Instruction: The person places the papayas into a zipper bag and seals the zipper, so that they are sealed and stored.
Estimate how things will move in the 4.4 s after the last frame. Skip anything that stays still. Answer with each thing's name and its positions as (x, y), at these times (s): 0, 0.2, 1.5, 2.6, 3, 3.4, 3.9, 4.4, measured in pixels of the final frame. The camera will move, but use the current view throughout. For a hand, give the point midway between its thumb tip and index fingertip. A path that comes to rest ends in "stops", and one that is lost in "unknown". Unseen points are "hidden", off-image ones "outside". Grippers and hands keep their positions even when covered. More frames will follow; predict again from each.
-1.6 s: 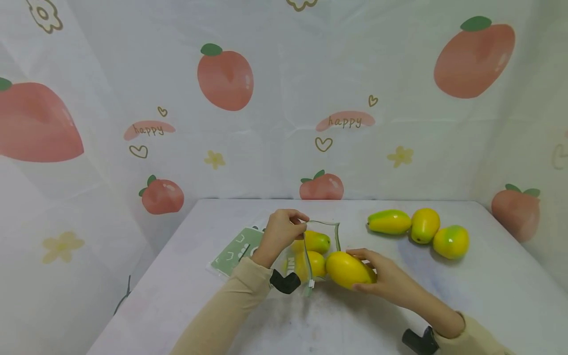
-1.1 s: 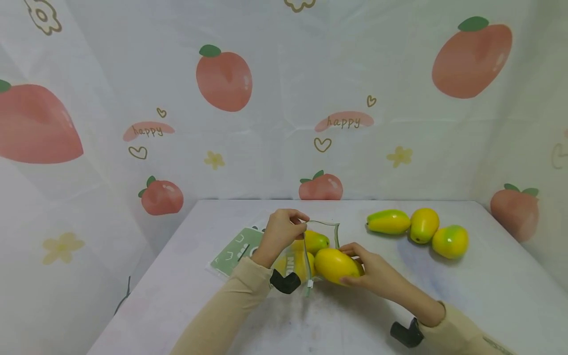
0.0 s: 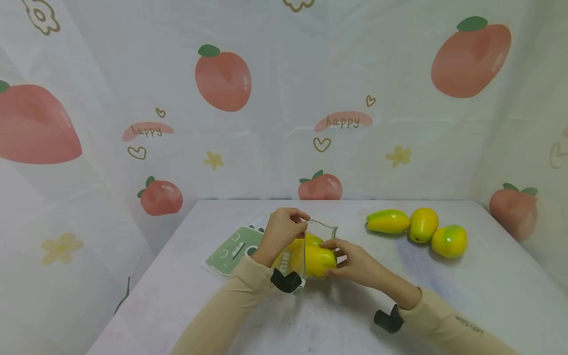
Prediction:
yellow papaya: (318, 260) (315, 260) (301, 261) (299, 265) stops
right hand: (321, 261) (320, 261) (310, 264) (319, 258) (346, 232) (380, 208) (394, 204) (392, 210)

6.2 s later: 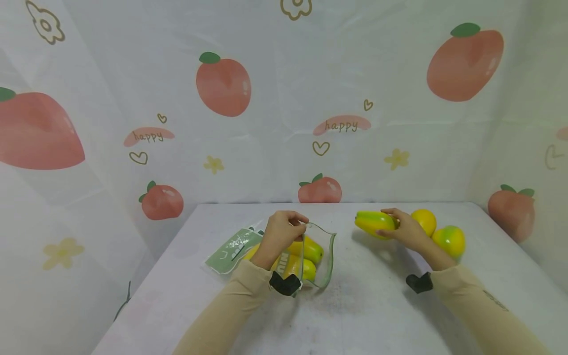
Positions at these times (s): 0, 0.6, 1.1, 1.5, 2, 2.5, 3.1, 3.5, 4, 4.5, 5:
long yellow-green papaya: (376, 223) (378, 219) (371, 219) (363, 226) (352, 247) (339, 265) (321, 265) (311, 263) (303, 259) (299, 261) (297, 267)
right hand: (378, 222) (380, 217) (374, 218) (367, 227) (354, 246) (340, 264) (325, 264) (320, 262) (316, 261) (313, 262) (309, 271)

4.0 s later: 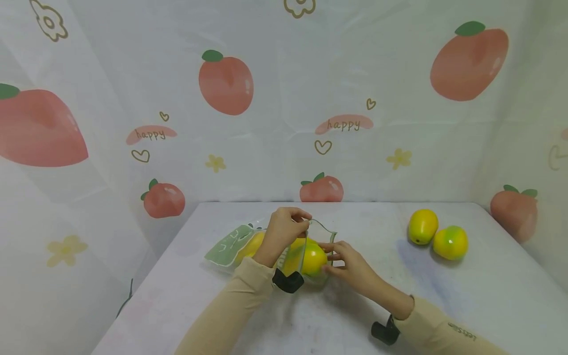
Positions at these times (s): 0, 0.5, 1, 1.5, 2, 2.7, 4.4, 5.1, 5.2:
yellow papaya: (422, 227) (422, 227) (422, 227) (422, 227) (422, 227) (422, 227) (399, 231) (388, 237) (387, 238)
right hand: (318, 260) (315, 261) (310, 270) (313, 267) (343, 247) (407, 204) (396, 220) (384, 233) (383, 234)

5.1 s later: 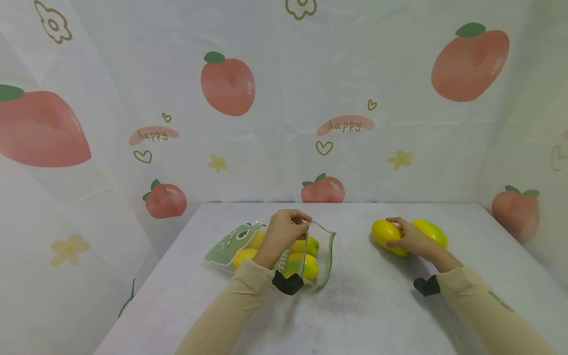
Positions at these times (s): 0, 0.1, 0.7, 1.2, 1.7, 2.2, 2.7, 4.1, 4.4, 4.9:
yellow papaya: (390, 237) (389, 238) (382, 237) (370, 240) (354, 253) (340, 269) (334, 268) (312, 259) (308, 258) (304, 256)
right hand: (385, 233) (384, 234) (377, 232) (366, 234) (349, 249) (334, 267) (330, 265) (322, 264) (321, 262) (317, 262)

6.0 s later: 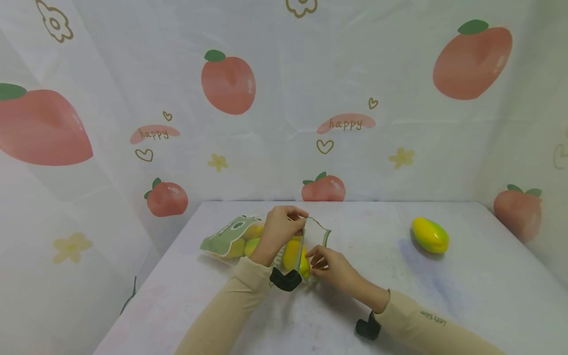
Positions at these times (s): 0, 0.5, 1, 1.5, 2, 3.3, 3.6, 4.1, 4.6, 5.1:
yellow papaya with green patch: (430, 235) (430, 235) (430, 235) (430, 235) hidden (431, 234) (433, 234) (433, 234) (421, 229) (400, 230)
right hand: (307, 267) (308, 265) (326, 252) (360, 230) (391, 215) (433, 229) (436, 232) (438, 230) (424, 226) (400, 228)

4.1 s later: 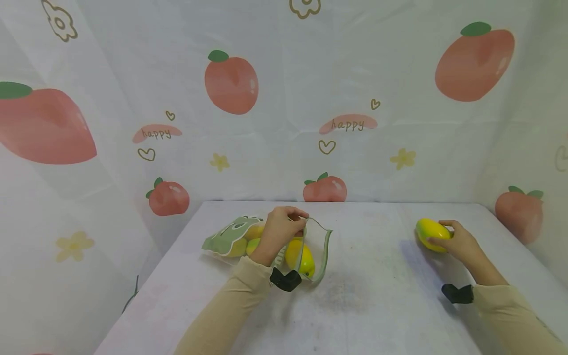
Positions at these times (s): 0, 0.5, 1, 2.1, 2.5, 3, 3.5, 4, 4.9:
yellow papaya with green patch: (434, 235) (422, 230) (401, 231) (362, 245) (348, 255) (337, 263) (332, 253) (327, 245) (311, 245)
right hand: (439, 231) (425, 226) (402, 229) (362, 245) (348, 257) (339, 264) (335, 254) (332, 249) (321, 248)

